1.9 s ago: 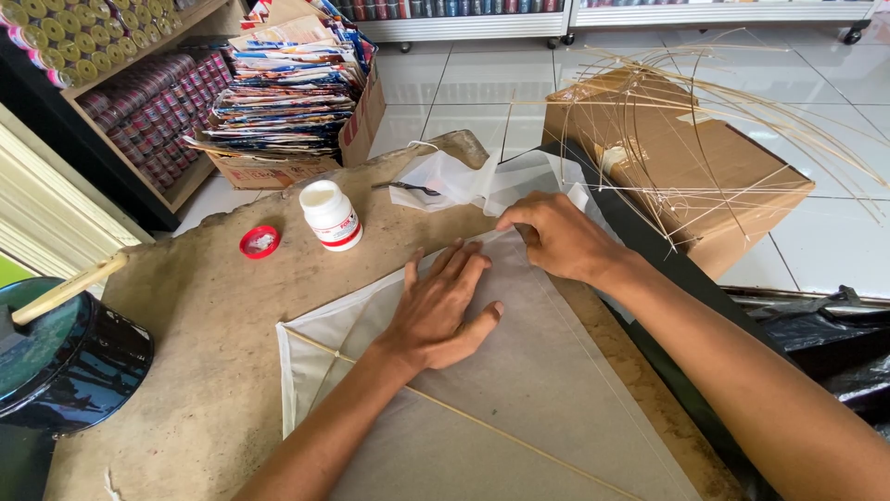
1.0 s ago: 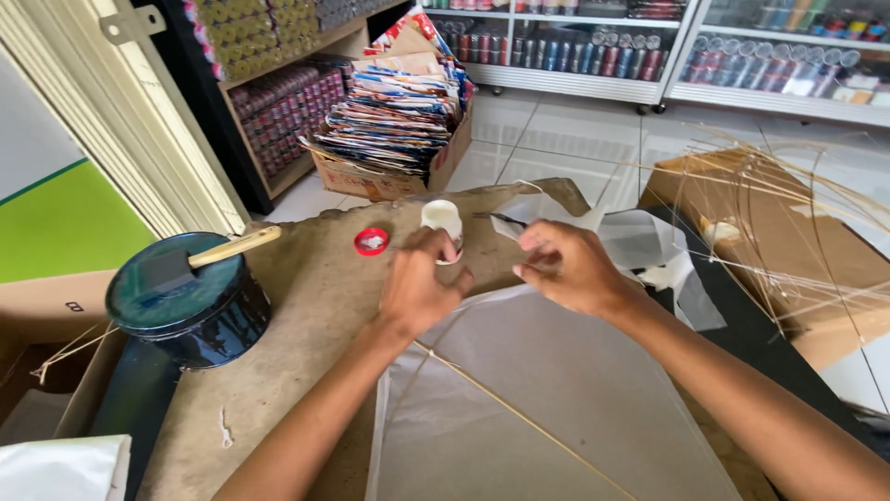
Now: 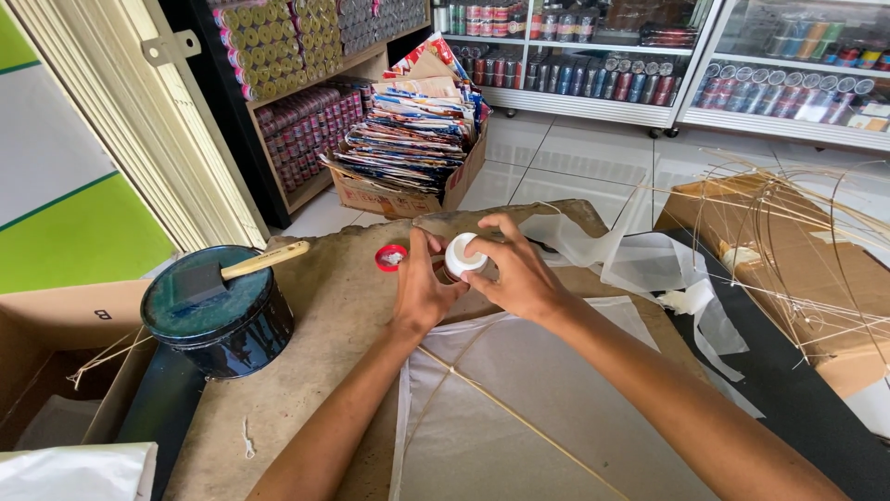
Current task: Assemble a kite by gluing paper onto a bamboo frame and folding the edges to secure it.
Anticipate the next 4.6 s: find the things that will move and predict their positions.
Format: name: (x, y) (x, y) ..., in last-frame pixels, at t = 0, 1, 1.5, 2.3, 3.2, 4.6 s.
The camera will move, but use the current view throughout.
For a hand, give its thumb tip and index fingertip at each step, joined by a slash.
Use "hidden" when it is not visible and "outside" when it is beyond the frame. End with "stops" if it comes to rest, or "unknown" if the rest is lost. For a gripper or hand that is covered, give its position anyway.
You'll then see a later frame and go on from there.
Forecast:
left hand: (465, 283)/(435, 251) (465, 287)/(440, 257) (465, 288)/(441, 258) (463, 293)/(444, 261) (464, 291)/(444, 259) (593, 340)/(601, 317)
right hand: (470, 275)/(466, 255) (471, 282)/(470, 268) (484, 285)/(478, 261) (485, 288)/(474, 278) (484, 293)/(483, 272) (631, 331)/(624, 300)

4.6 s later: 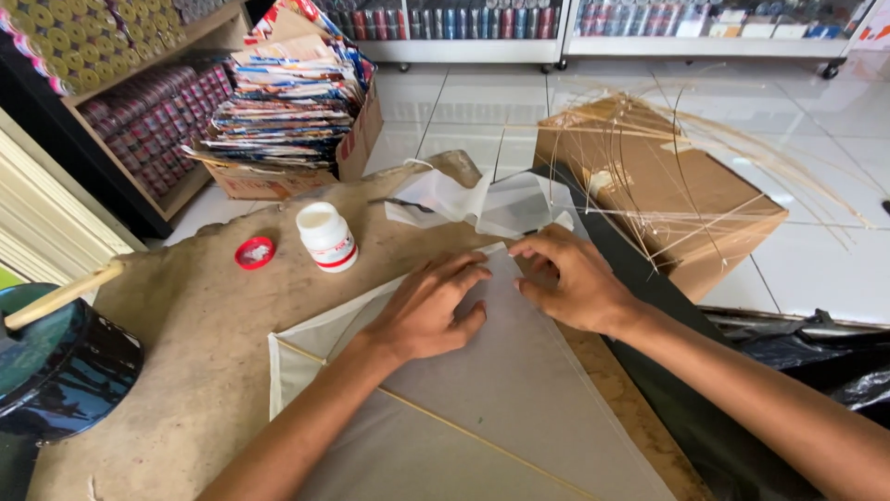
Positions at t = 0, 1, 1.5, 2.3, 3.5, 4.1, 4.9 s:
left hand: (484, 303)/(490, 277) (476, 317)/(498, 283) (475, 317)/(499, 285) (470, 316)/(501, 283) (465, 310)/(501, 289) (460, 314)/(499, 291) (461, 319)/(496, 293)
right hand: (522, 284)/(513, 253) (525, 266)/(505, 259) (526, 268)/(502, 260) (527, 269)/(501, 265) (546, 282)/(519, 270) (534, 283)/(509, 272) (554, 305)/(532, 296)

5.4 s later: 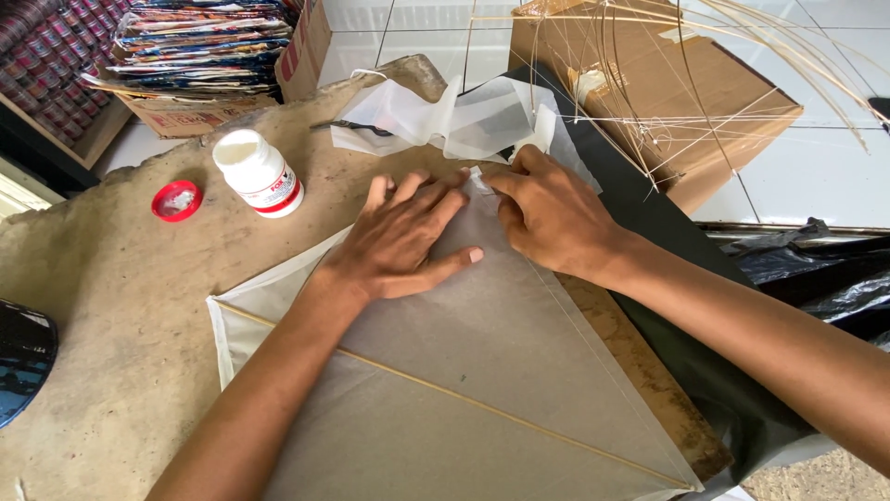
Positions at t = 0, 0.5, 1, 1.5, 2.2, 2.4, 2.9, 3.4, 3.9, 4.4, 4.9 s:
left hand: (473, 253)/(461, 212) (481, 252)/(464, 205) (469, 239)/(466, 194) (471, 254)/(474, 215) (479, 268)/(472, 223) (484, 269)/(468, 225) (480, 273)/(465, 230) (483, 271)/(467, 228) (483, 271)/(468, 223) (475, 271)/(465, 230) (479, 272)/(464, 230)
right hand: (507, 206)/(490, 193) (497, 224)/(490, 197) (498, 227)/(488, 200) (505, 216)/(488, 179) (510, 208)/(489, 192) (510, 216)/(487, 198) (509, 216)/(488, 199) (514, 226)/(494, 208) (534, 244)/(507, 224) (508, 205)/(484, 190) (530, 228)/(504, 216)

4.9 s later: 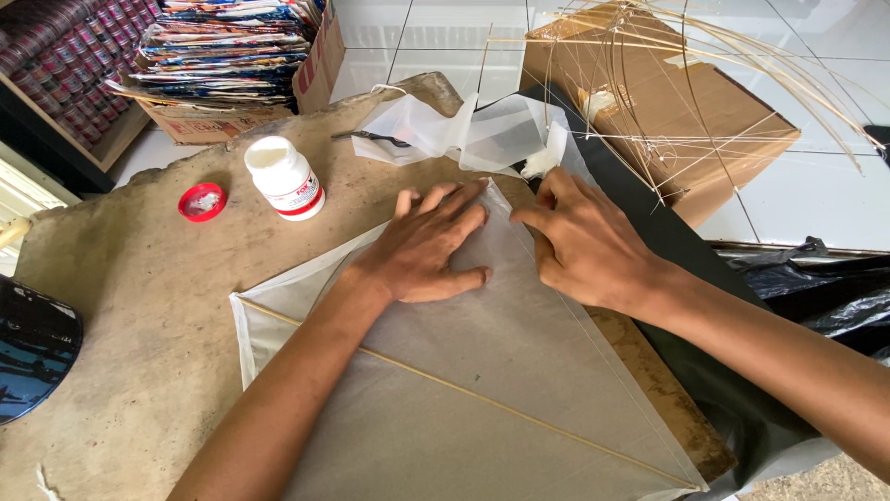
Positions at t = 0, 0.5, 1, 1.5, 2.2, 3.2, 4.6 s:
left hand: (491, 277)/(477, 237) (488, 278)/(477, 239) (491, 278)/(477, 236) (487, 282)/(482, 224) (443, 303)/(448, 248) (355, 361)/(354, 290) (450, 323)/(473, 261)
right hand: (540, 237)/(515, 224) (568, 265)/(542, 261) (560, 254)/(531, 246) (446, 168)/(427, 146) (275, 182)/(261, 163) (295, 186)/(284, 158) (527, 297)/(496, 260)

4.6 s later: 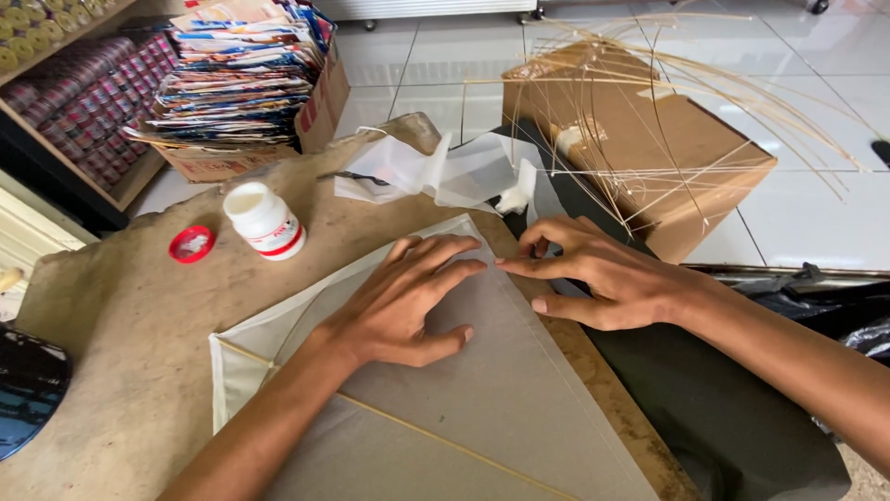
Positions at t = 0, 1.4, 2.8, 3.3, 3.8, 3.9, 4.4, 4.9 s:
right hand: (537, 307)/(508, 273) (525, 295)/(508, 268) (536, 316)/(510, 285) (538, 318)/(513, 287) (547, 334)/(528, 305) (550, 338)/(530, 311) (566, 354)/(544, 330) (553, 318)/(523, 284)

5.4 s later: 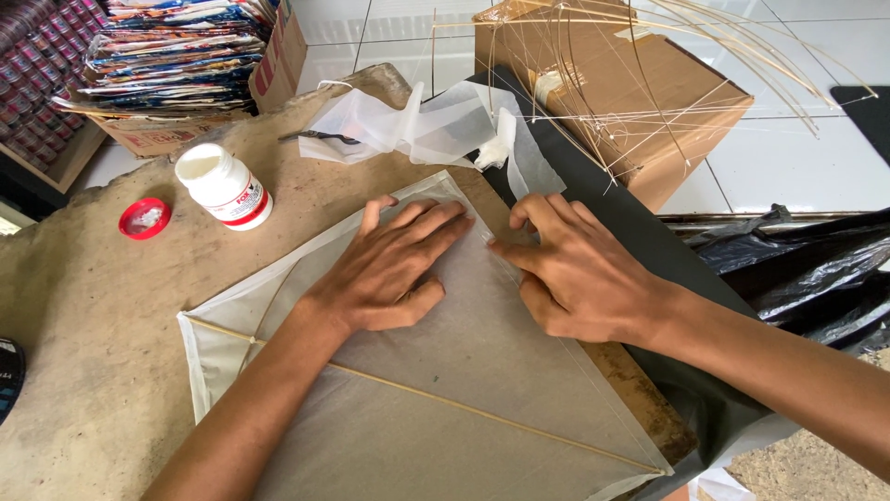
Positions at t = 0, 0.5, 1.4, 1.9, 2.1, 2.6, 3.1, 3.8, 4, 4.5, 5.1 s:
left hand: (425, 286)/(469, 226) (426, 285)/(470, 225) (427, 285)/(472, 225) (423, 286)/(475, 224) (422, 287)/(470, 230) (412, 278)/(454, 249) (354, 326)/(349, 278) (338, 387)/(333, 322) (345, 380)/(339, 318) (388, 367)/(389, 303) (456, 364)/(464, 281)
right hand: (534, 279)/(501, 257) (554, 286)/(524, 267) (569, 309)/(530, 294) (577, 282)/(544, 275) (580, 280)/(547, 272) (572, 257)/(536, 244) (340, 192)/(319, 159) (262, 199)/(254, 175) (258, 197)/(245, 168) (347, 209)/(303, 179) (502, 282)/(471, 256)

